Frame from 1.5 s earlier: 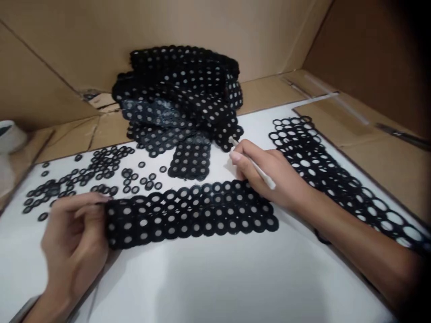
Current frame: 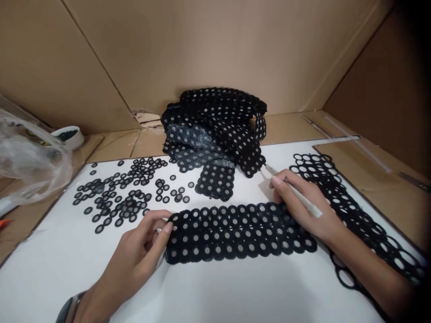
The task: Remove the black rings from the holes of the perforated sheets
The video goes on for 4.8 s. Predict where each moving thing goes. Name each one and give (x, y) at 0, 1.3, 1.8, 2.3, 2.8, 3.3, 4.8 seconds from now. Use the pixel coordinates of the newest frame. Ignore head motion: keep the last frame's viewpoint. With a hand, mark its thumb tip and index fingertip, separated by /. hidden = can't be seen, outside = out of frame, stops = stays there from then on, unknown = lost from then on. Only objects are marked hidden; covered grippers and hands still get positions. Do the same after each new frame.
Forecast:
black perforated rubber sheet: (240, 231) outside (246, 295) (249, 299) (251, 299) (249, 294) (241, 292)
white craft knife: (295, 192) outside (225, 275) (218, 283) (232, 272) (229, 275) (243, 270)
left hand: (169, 228)/(170, 217) (164, 292)/(165, 272) (166, 265)/(165, 254) (167, 266)/(165, 258) (165, 264)/(164, 259) (176, 263)/(174, 258) (185, 269)/(180, 262)
right hand: (276, 178)/(279, 194) (334, 303)/(274, 291) (194, 272)/(182, 282) (194, 280)/(185, 285) (200, 270)/(194, 278) (204, 273)/(197, 282) (217, 274)/(207, 281)

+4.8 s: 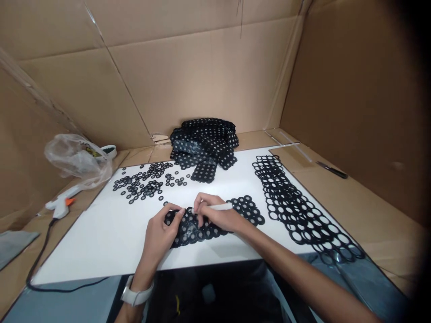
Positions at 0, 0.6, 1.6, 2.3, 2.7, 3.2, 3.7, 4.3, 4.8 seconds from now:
black perforated rubber sheet: (214, 222) (211, 224) (212, 226) (212, 225) (211, 225) (205, 223) (206, 224) (202, 221) (202, 221)
white craft knife: (214, 207) (219, 209) (226, 208) (220, 212) (221, 210) (227, 206) (226, 210) (231, 204) (231, 206)
left hand: (184, 210)/(182, 214) (194, 207)/(191, 213) (192, 208)/(191, 210) (200, 206)/(198, 208) (197, 204)/(193, 202) (201, 205)/(196, 208) (200, 205)/(198, 208) (198, 203)/(198, 204) (204, 202)/(202, 204)
right hand: (201, 210)/(195, 212) (207, 213)/(206, 207) (212, 210)/(210, 208) (210, 213)/(206, 213) (210, 210)/(206, 209) (213, 208)/(211, 204) (213, 210)/(211, 208) (218, 205)/(215, 203) (215, 205)/(219, 204)

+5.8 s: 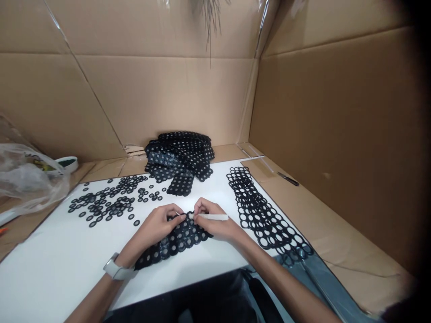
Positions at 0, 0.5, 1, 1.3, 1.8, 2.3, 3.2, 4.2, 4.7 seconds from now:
black perforated rubber sheet: (178, 238) (181, 235) (178, 235) (178, 234) (179, 228) (179, 227) (179, 229) (179, 231) (177, 233)
white craft knife: (211, 216) (214, 214) (213, 214) (212, 216) (219, 211) (225, 209) (231, 207) (230, 210) (229, 210)
left hand: (186, 214)/(185, 217) (184, 213)/(182, 217) (190, 210)/(187, 213) (190, 209)/(188, 215) (188, 208)/(187, 209) (198, 207)/(197, 209) (196, 206)/(196, 207) (203, 206)/(203, 206) (201, 208)/(203, 204)
right hand: (197, 220)/(196, 216) (199, 215)/(198, 212) (200, 214)/(200, 211) (197, 216)/(199, 213) (206, 212)/(205, 207) (211, 209)/(210, 205) (214, 207)/(213, 204) stops

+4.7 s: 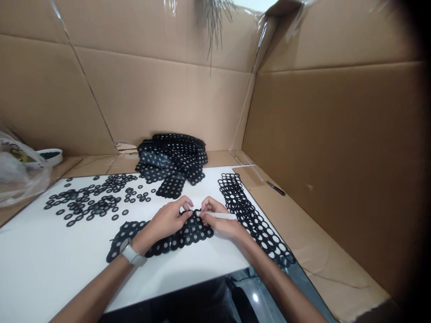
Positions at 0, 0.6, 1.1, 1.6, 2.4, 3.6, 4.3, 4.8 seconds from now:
black perforated rubber sheet: (163, 236) (160, 238) (159, 236) (152, 242) (162, 244) stops
white craft knife: (218, 215) (212, 217) (223, 214) (227, 221) (243, 243) (239, 241) (246, 247) (244, 249)
left hand: (190, 211)/(192, 208) (186, 211)/(190, 212) (186, 210)/(190, 209) (182, 222)/(189, 223) (204, 229)/(204, 232) (204, 229)/(204, 233) (211, 229)/(210, 232) (208, 229)/(209, 231)
right hand: (201, 214)/(203, 211) (198, 215)/(201, 214) (206, 211)/(206, 207) (209, 213)/(214, 212) (220, 228)/(226, 232) (218, 232)/(223, 236) (224, 236)/(230, 239) (221, 237)/(227, 240)

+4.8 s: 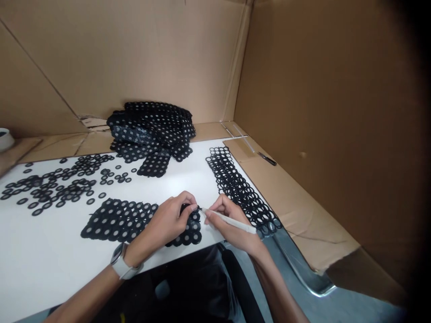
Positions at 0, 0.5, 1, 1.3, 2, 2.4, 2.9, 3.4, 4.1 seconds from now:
white craft knife: (230, 221) (240, 219) (219, 221) (220, 218) (216, 222) (220, 219) (224, 218) (216, 215) (205, 223)
small black ring: hidden hidden (196, 209) (193, 208) (169, 196) hidden hidden hidden hidden
left hand: (194, 205)/(195, 207) (191, 202)/(192, 203) (193, 203)/(196, 205) (192, 203)/(191, 203) (163, 194)/(163, 208) (123, 180)/(117, 175) (190, 207)/(185, 220) (169, 205)/(167, 221) (169, 207)/(167, 215)
right hand: (207, 211)/(213, 213) (216, 198)/(209, 202) (201, 208)/(200, 216) (200, 206)/(199, 215) (198, 211)/(200, 213) (200, 205)/(200, 210) (192, 209)/(205, 207) (181, 212)/(204, 208) (193, 217)/(202, 210)

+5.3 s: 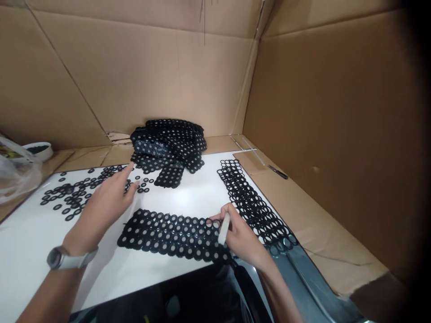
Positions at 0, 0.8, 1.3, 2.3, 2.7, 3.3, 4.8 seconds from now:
white craft knife: (224, 228) (231, 230) (230, 235) (220, 228) (212, 233) (216, 239) (215, 237)
left hand: (141, 181)/(138, 167) (194, 226)/(192, 238) (192, 227)/(189, 237) (157, 188)/(157, 191) (182, 216)/(176, 226) (188, 227)/(185, 239) (188, 226)/(183, 236)
right hand: (215, 226)/(221, 217) (202, 227)/(220, 222) (201, 229)/(217, 225) (204, 226)/(215, 219) (199, 232)/(209, 222) (197, 231)/(208, 225) (201, 238)/(208, 224)

